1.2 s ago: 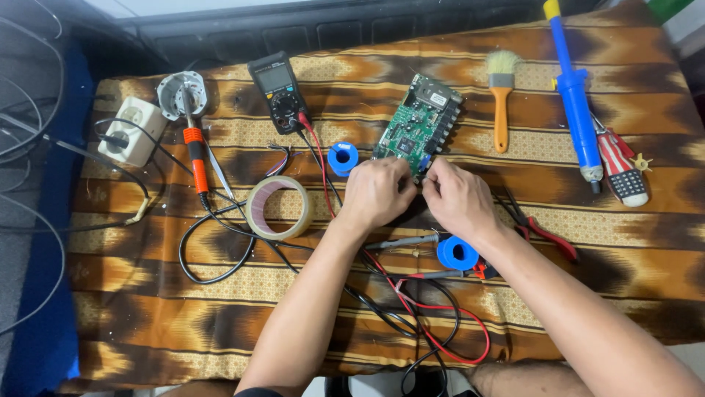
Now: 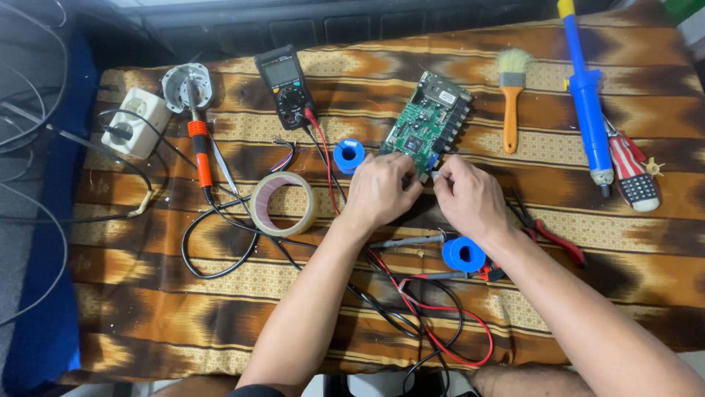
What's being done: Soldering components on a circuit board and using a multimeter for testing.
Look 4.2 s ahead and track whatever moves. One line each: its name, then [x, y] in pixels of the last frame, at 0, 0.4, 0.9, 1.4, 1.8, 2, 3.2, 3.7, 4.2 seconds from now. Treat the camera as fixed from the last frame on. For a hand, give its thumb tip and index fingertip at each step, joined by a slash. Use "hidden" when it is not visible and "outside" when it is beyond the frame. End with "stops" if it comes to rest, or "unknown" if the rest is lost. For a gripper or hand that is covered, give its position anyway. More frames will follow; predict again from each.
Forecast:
orange-handled soldering iron: [199, 143] [199, 143] [199, 143] [199, 143] [199, 143] [199, 143] [183, 137] [166, 157] [219, 331]
left hand: [418, 180]/[408, 180] [419, 181]/[409, 180] [415, 175]/[410, 172] [418, 164]/[413, 163] [414, 160]/[412, 158] [409, 156]/[410, 153] [212, 120]/[209, 123] [194, 156]/[186, 151] [282, 291]/[302, 208]
right hand: [440, 177]/[446, 182] [433, 181]/[441, 181] [438, 181]/[445, 180] [445, 165]/[443, 155] [434, 159]/[433, 157] [439, 152]/[436, 153] unknown

